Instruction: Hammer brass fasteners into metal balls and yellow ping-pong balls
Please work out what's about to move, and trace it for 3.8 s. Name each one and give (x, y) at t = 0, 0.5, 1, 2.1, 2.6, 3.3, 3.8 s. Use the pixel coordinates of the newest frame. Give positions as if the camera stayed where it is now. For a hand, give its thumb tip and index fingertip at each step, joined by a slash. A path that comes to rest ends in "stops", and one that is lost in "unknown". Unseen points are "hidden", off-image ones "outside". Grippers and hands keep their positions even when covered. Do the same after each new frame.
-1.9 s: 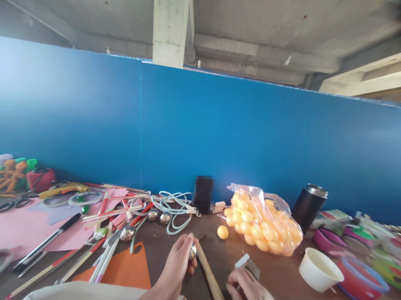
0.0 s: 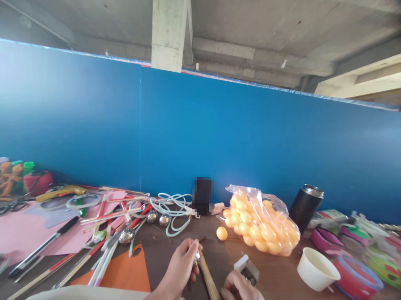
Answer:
shiny studded metal ball: (197, 257) (196, 256) (204, 254) (215, 276) stops
left hand: (199, 238)/(201, 251) (198, 237)/(200, 250) (200, 242)/(209, 243) (212, 257)/(221, 267) (213, 258)/(222, 269) (215, 257)/(222, 268) (215, 259)/(221, 273)

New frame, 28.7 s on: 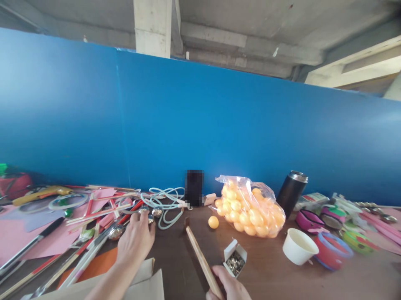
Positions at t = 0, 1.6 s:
left hand: (152, 220)/(150, 212) (167, 228)/(164, 214)

